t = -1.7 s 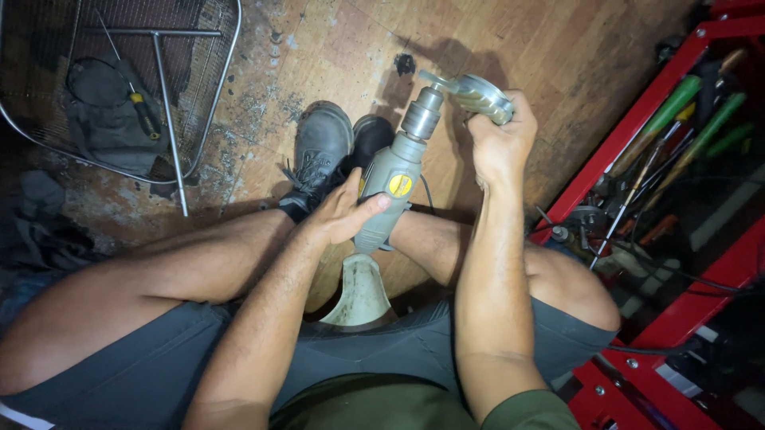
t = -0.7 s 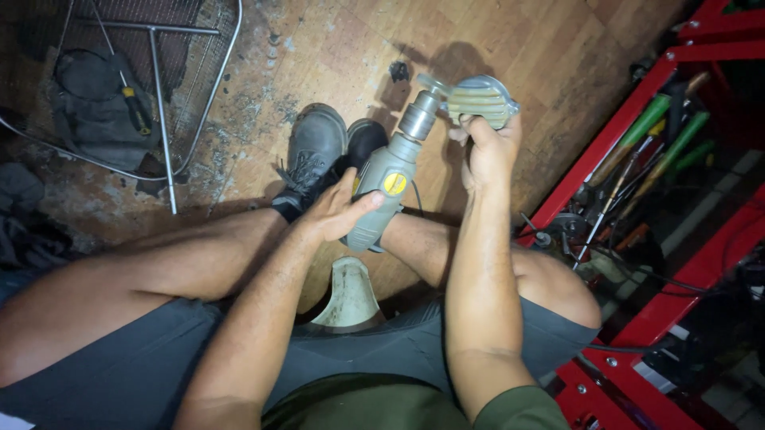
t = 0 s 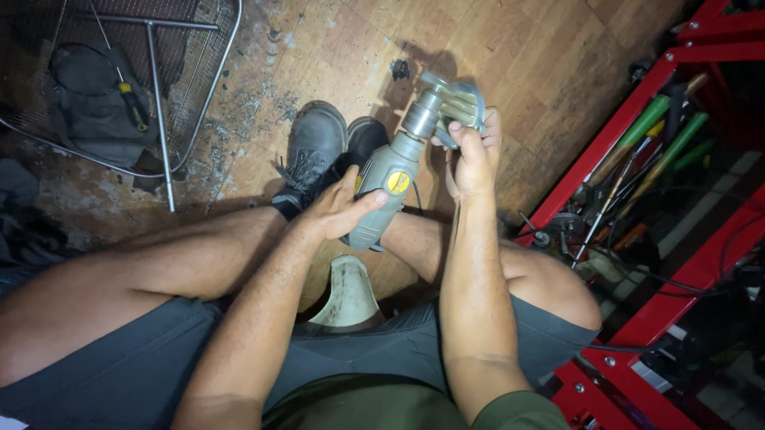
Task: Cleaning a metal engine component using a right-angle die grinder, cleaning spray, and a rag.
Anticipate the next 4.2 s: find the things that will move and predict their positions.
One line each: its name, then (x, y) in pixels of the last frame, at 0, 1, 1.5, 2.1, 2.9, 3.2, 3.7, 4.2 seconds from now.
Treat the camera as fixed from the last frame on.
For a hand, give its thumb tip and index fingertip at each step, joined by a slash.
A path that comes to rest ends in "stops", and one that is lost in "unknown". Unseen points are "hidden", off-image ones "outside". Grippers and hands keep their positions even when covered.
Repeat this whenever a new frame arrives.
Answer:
right hand: (455, 122)/(470, 124) (437, 113)/(456, 113) (457, 112)/(461, 114) (492, 118)/(480, 117) (501, 112)/(489, 115) (490, 109)/(479, 114) (453, 111)/(460, 115) (438, 106)/(455, 109)

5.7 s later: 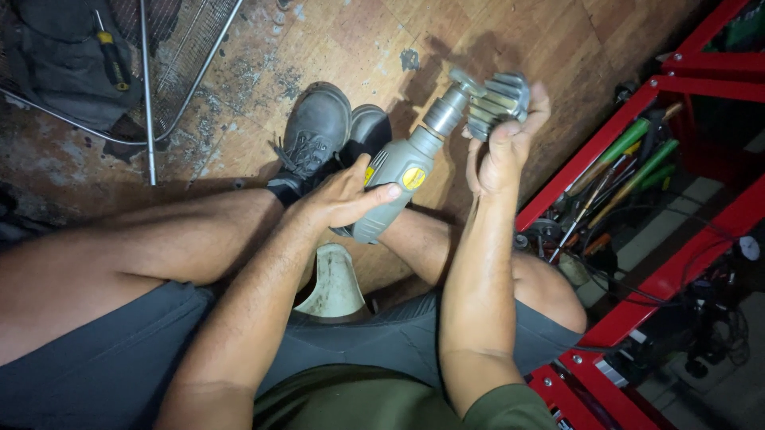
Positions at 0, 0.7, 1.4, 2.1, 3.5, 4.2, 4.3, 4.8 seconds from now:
round finned metal engine cover: (497, 105) (487, 99) (487, 99) (507, 106) (489, 96) (484, 94) (489, 97) (505, 102)
right hand: (512, 135)/(537, 84) (483, 126)/(506, 68) (482, 126)/(503, 69) (547, 130)/(538, 70) (495, 124)/(519, 70) (509, 105)/(509, 67) (524, 107)/(515, 66) (551, 122)/(536, 74)

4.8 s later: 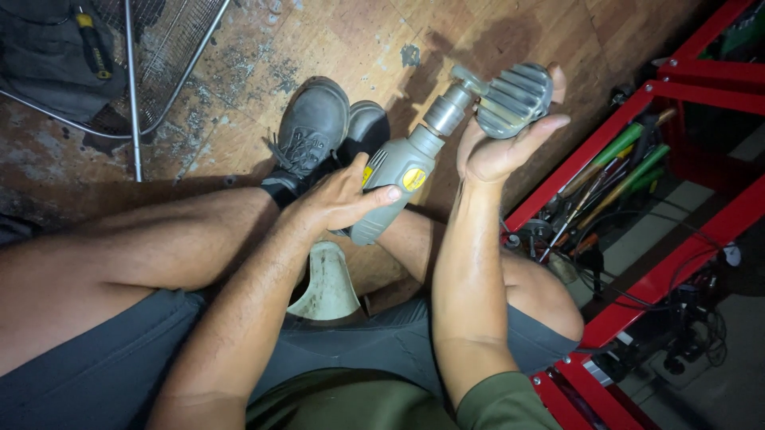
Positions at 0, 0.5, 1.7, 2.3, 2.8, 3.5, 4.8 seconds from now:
gray power drill with wire wheel: (414, 160) (416, 161) (415, 161) (415, 160) (416, 159) (416, 159) (395, 156)
round finned metal engine cover: (515, 100) (510, 93) (500, 87) (521, 86) (509, 83) (509, 84) (567, 161)
left hand: (394, 193)/(365, 161) (396, 196)/(366, 164) (396, 194)/(366, 167) (394, 193)/(365, 166) (396, 194)/(366, 166) (395, 192)/(365, 163) (382, 184)/(347, 152)
right hand: (561, 123)/(549, 72) (555, 102)/(543, 67) (529, 88)/(530, 58) (569, 99)/(560, 53) (536, 86)/(543, 63) (532, 87)/(542, 65) (634, 193)/(607, 132)

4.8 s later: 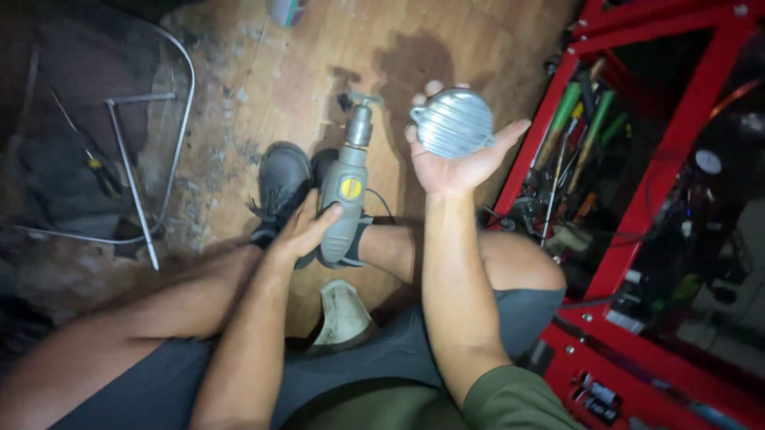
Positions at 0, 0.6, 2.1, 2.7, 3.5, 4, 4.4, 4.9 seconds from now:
round finned metal engine cover: (453, 122) (397, 110) (386, 101) (391, 107) (382, 96) (377, 93) (388, 99) (392, 102)
right hand: (524, 123)/(464, 86) (432, 98)/(406, 88) (412, 87)/(391, 73) (420, 95)/(400, 79) (404, 79)/(386, 58) (390, 80)/(378, 57) (412, 82)/(387, 58) (421, 85)/(390, 60)

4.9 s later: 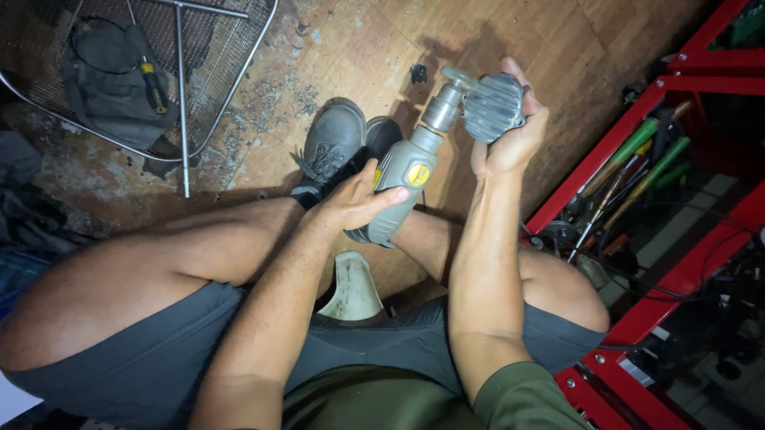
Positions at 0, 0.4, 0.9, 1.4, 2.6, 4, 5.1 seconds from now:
gray power drill with wire wheel: (417, 159) (417, 160) (418, 161) (418, 164) (419, 165) (395, 148) (375, 137)
round finned metal engine cover: (494, 106) (504, 99) (492, 97) (502, 94) (489, 81) (689, 347) (621, 248)
left hand: (402, 191)/(370, 160) (401, 191)/(369, 162) (403, 195)/(375, 165) (401, 199)/(372, 167) (403, 201)/(373, 166) (408, 170)/(372, 140) (382, 155)/(362, 137)
right hand: (533, 98)/(509, 61) (543, 101)/(530, 61) (526, 99)/(518, 73) (539, 92)/(532, 57) (514, 74)/(503, 43) (744, 356)/outside (675, 269)/(666, 205)

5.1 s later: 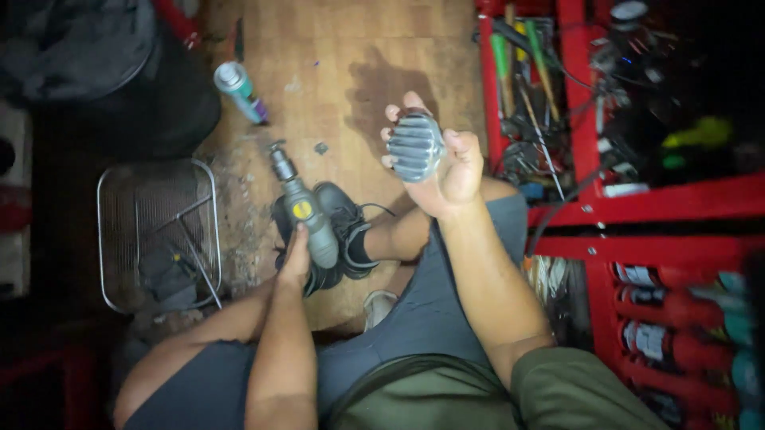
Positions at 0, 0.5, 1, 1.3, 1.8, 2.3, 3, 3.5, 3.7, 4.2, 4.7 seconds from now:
gray power drill with wire wheel: (304, 207) (304, 203) (322, 209) (335, 204) stops
round finned metal engine cover: (415, 146) (368, 127) (345, 129) (329, 123) (329, 119) (332, 119) (334, 121) (339, 127) (336, 124) (329, 120) (335, 122)
left hand: (306, 213)/(305, 213) (314, 215)/(305, 214) (324, 234)/(319, 223) (335, 229)/(326, 219) (335, 224)/(326, 215) (335, 224)/(327, 213) (335, 226)/(320, 220) (334, 228)/(323, 217) stops
right hand: (456, 126)/(412, 98) (391, 96)/(373, 102) (363, 116)/(355, 115) (346, 108)/(345, 107) (338, 111)/(340, 104) (340, 112)/(341, 102) (345, 111)/(345, 105) (352, 115)/(352, 112) (349, 113)/(350, 112) (335, 114)/(340, 109) (351, 109)/(348, 110)

